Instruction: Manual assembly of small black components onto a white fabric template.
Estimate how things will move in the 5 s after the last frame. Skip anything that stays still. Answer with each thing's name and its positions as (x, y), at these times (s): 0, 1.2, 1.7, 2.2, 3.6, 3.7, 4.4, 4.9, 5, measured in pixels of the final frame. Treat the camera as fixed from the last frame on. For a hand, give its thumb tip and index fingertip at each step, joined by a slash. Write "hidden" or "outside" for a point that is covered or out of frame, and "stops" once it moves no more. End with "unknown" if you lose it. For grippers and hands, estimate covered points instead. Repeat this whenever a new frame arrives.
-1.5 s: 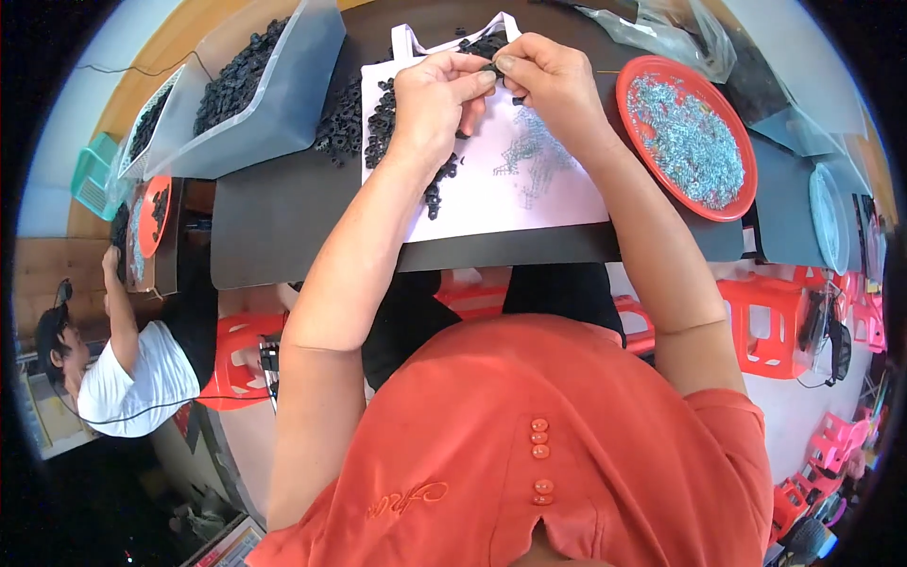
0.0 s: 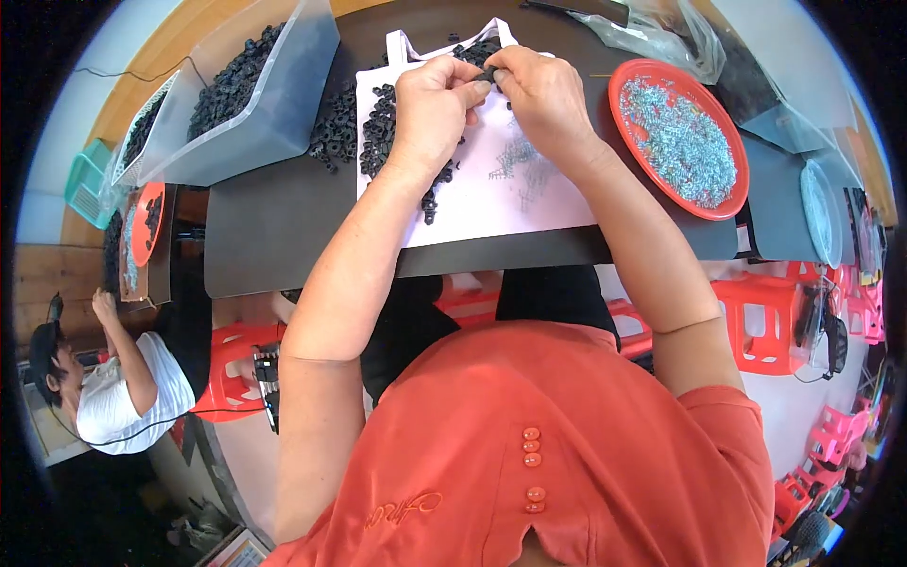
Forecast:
left hand: (485, 85)/(484, 83) (487, 90)/(484, 91) (481, 86)/(477, 88) (476, 71)/(481, 74) (413, 83)/(415, 64) (486, 146)/(486, 125) (488, 146)/(496, 131) (454, 90)/(454, 84) (455, 82)/(459, 74)
right hand: (501, 74)/(498, 71) (498, 81)/(498, 77) (491, 81)/(488, 73) (480, 85)/(486, 62) (532, 30)/(546, 18) (535, 29)/(536, 16) (512, 34)/(522, 23) (480, 79)/(482, 83) (476, 80)/(477, 82)

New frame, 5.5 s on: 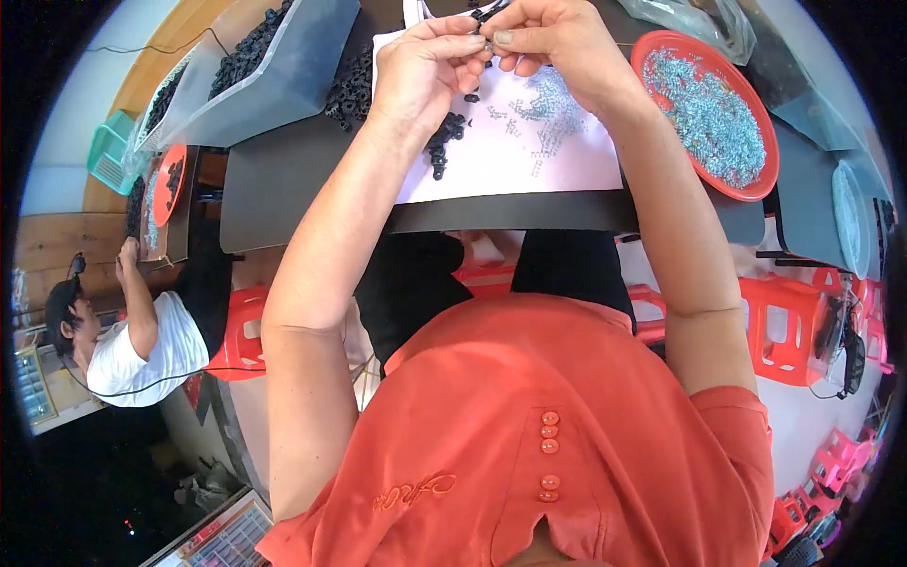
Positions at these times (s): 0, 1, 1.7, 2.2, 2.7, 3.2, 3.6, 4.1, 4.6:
tiny metal spring: (489, 44) (464, 41) (464, 41) (476, 31) (478, 35) (477, 39) (476, 40) (484, 27) hidden
left hand: (473, 36)/(474, 27) (460, 45)/(452, 33) (451, 38)/(446, 27) (433, 112)/(436, 95) (431, 103)/(451, 94) (437, 103)/(435, 91) (448, 91)/(453, 77) (454, 21)/(469, 23) (473, 24)/(496, 27)
right hand: (496, 33)/(490, 36) (497, 59)/(489, 48) (472, 48)/(469, 43) (484, 34)/(482, 34) (487, 39)/(484, 38) (486, 44)/(484, 43) (484, 43)/(483, 41) (494, 32)/(489, 26) (504, 26)/(501, 20)

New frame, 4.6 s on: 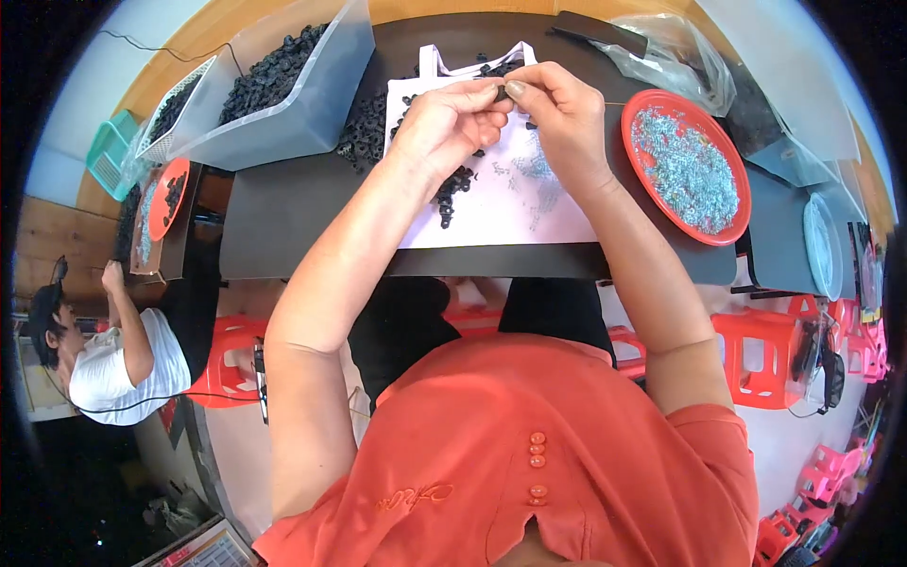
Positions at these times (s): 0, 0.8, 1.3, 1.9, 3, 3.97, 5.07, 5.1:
small black plastic clip: (502, 91) (454, 69) (464, 77) (481, 79) (499, 94) (496, 102) stops
left hand: (486, 83)/(506, 87) (445, 66)/(454, 64) (453, 76)/(462, 79) (467, 79)/(475, 77) (491, 93)/(496, 90) (493, 106)/(493, 104) (497, 113)/(496, 113) (497, 114)/(496, 114)
right hand: (516, 89)/(514, 82) (492, 133)/(483, 125) (486, 141)/(482, 134) (469, 130)/(464, 120) (515, 87)/(512, 86) (506, 99)/(500, 96) (512, 107)/(501, 107) (512, 108)/(501, 107)

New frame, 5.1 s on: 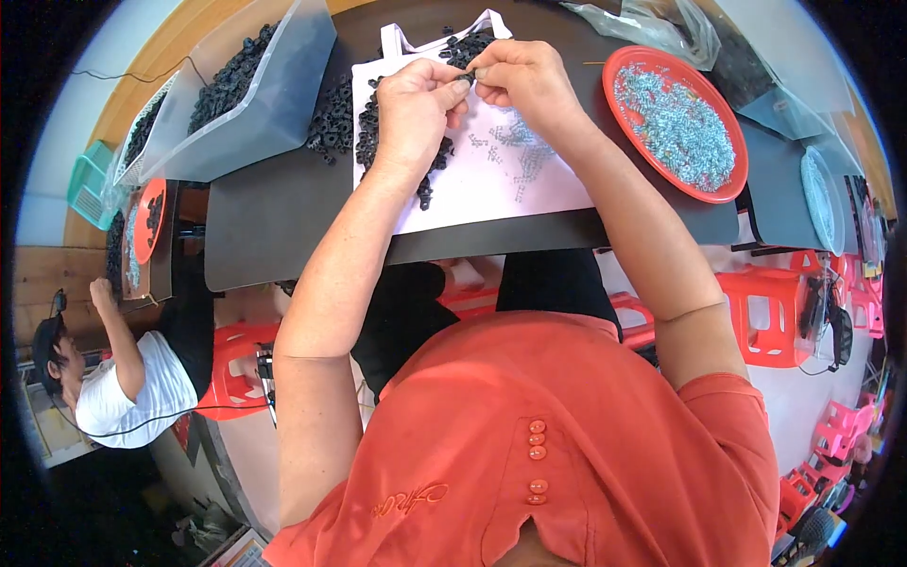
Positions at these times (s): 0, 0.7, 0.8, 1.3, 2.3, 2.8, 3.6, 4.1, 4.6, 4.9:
left hand: (468, 83)/(466, 84) (467, 86)/(466, 87) (467, 85)/(467, 86) (465, 82)/(462, 83) (465, 80)/(470, 90) (227, 17)/(234, 15) (463, 84)/(462, 85) (426, 101)/(425, 92) (428, 106)/(426, 97) (453, 89)/(458, 90)
right hand: (482, 76)/(471, 76) (480, 76)/(478, 72) (477, 80)/(480, 74) (474, 78)/(474, 64) (468, 95)/(483, 85) (477, 41)/(494, 17) (495, 45)/(491, 36) (476, 58)/(476, 53) (468, 73)/(466, 67) (464, 76)/(459, 74)

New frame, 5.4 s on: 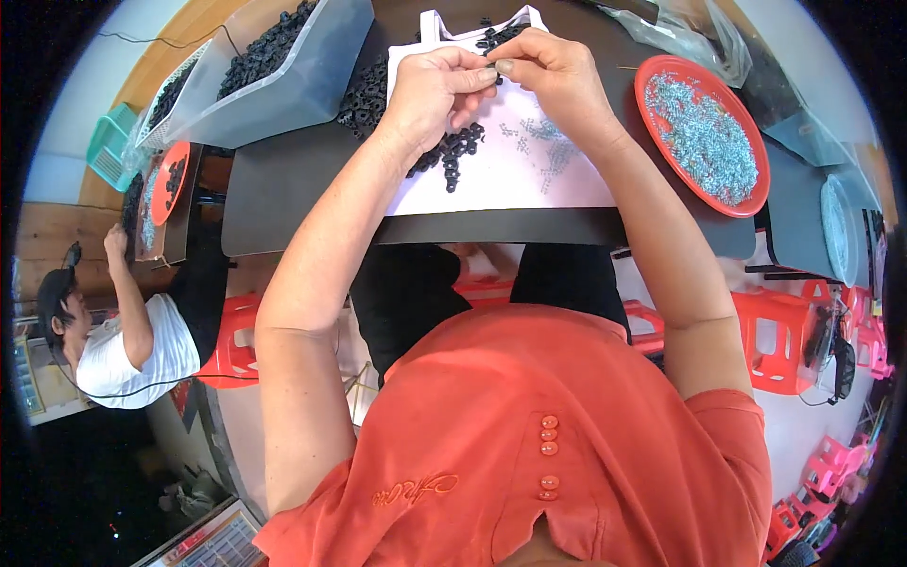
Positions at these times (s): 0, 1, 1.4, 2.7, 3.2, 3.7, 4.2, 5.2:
small black plastic clip: (496, 74) (442, 49) (447, 50) (482, 74) stops
left hand: (487, 71)/(491, 73) (438, 46)/(441, 47) (445, 48)/(446, 47) (482, 77)/(482, 75) (482, 76)/(482, 73) (480, 78)/(479, 79) (480, 84)/(478, 84) (484, 85)/(479, 85)
right hand: (502, 69)/(494, 57) (480, 89)/(488, 87) (483, 97)/(487, 90) (489, 63)/(484, 73) (490, 62)/(484, 73) (489, 72)/(485, 75) (490, 72)/(487, 72) (496, 81)/(495, 77)

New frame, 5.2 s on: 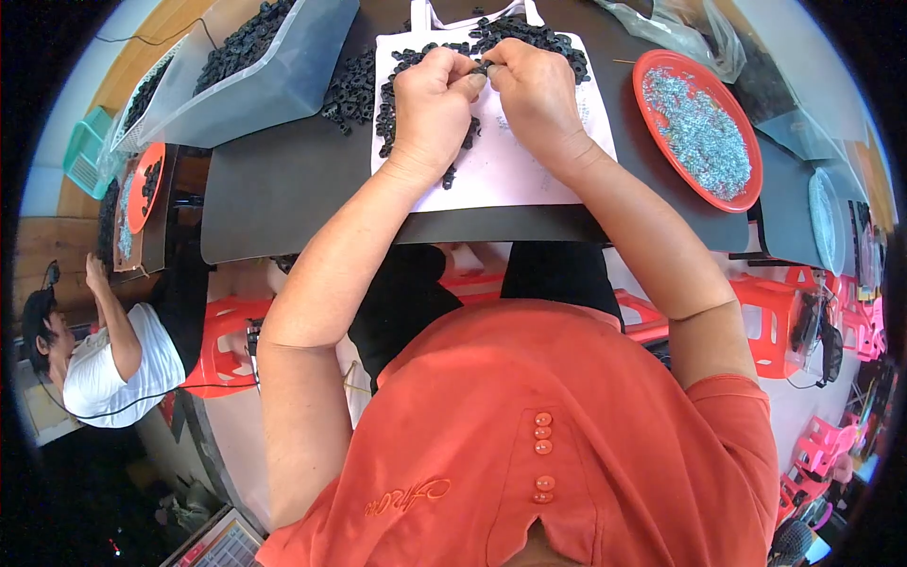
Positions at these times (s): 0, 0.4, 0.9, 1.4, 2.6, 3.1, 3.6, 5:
left hand: (480, 76)/(475, 76) (478, 77)/(472, 76) (483, 76)/(474, 72) (486, 79)/(484, 80) (479, 75)/(473, 71) (478, 65)/(477, 67) (470, 57)/(476, 61) (549, 162)/(544, 109)
right hand: (494, 72)/(492, 68) (491, 72)/(490, 62) (502, 71)/(490, 69) (503, 71)/(499, 73) (482, 75)/(497, 70) (485, 68)/(488, 55) (478, 72)/(489, 49) outside

